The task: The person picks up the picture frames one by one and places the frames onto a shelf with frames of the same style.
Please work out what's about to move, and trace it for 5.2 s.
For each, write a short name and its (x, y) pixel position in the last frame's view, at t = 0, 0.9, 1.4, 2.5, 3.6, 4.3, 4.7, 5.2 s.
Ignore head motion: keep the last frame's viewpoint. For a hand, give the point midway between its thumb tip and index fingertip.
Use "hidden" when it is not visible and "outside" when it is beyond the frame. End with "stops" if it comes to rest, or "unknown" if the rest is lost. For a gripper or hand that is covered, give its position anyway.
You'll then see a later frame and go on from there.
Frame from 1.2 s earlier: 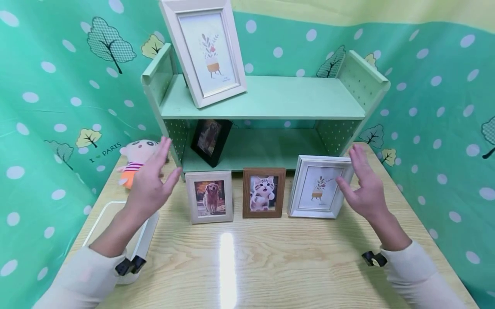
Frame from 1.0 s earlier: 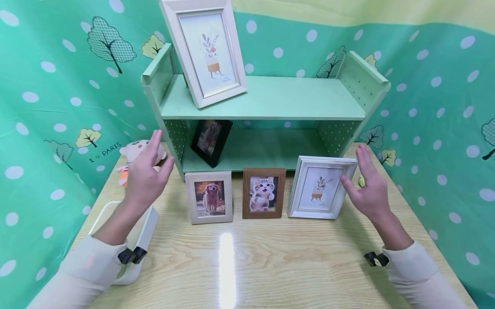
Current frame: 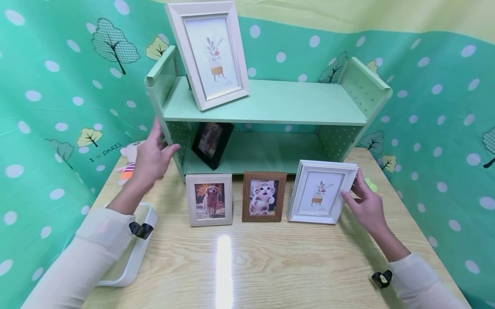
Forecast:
white picture frame with plant print: (321, 192) (321, 191) (321, 192) (327, 180) (330, 165) (335, 154) (336, 147) (339, 131)
right hand: (350, 179) (349, 181) (349, 179) (358, 167) (364, 152) (372, 138) (374, 129) (380, 113)

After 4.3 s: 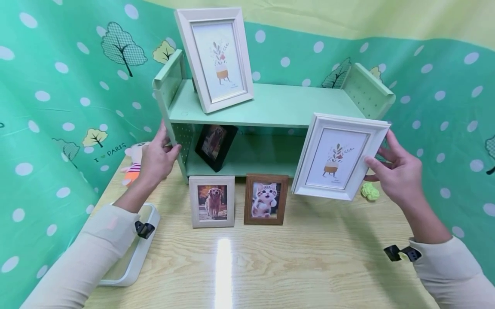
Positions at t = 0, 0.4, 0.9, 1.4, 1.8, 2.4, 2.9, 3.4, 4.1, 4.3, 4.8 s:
white picture frame with plant print: (338, 157) (339, 150) (341, 134) (346, 123) (349, 114) (353, 101) (349, 92) (341, 83) (332, 72) (329, 70) (324, 68)
right hand: (375, 143) (377, 133) (383, 118) (391, 104) (395, 95) (401, 81) (395, 73) (388, 60) (372, 50) (366, 48) (360, 45)

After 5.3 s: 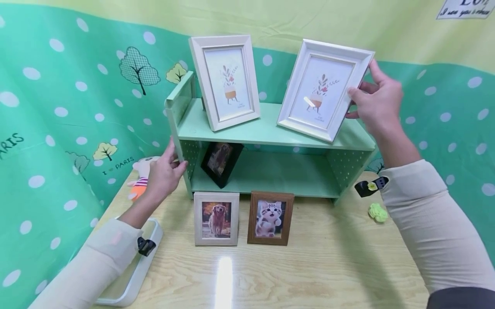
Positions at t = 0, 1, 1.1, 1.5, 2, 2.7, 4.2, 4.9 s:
right hand: (358, 69) (363, 84) (363, 88) (362, 115) (346, 149) (318, 177) (288, 212) (286, 214)

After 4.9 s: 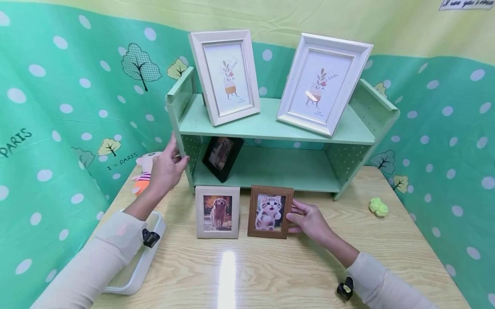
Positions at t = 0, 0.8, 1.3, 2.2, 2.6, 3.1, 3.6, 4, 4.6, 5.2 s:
brown frame with kitten photo: (271, 212) (272, 206) (273, 197) (273, 183) (274, 179) (271, 174) (269, 167) (268, 162) (266, 160) (263, 159)
right hand: (286, 208) (289, 201) (290, 194) (291, 181) (291, 179) (287, 174) (284, 167) (283, 164) (280, 161) (277, 160)

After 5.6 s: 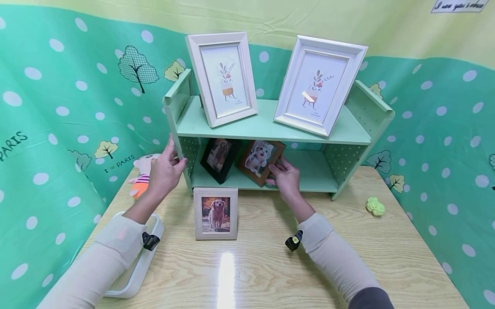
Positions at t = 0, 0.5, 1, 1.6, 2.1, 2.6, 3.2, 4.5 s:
right hand: (273, 160) (272, 159) (274, 160) (274, 168) (262, 179) (252, 186) (235, 200) (230, 206)

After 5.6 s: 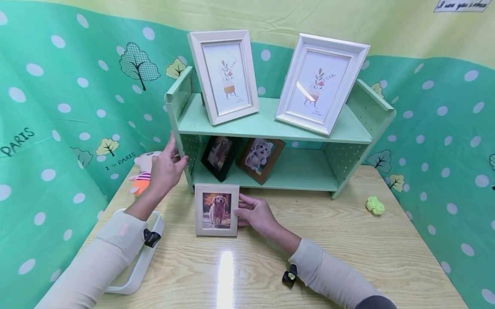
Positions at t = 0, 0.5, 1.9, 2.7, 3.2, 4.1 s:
beige frame with dog photo: (217, 209) (225, 205) (256, 200) (274, 195) (283, 188) (297, 178)
right hand: (232, 203) (241, 199) (273, 196) (292, 192) (302, 186) (316, 177)

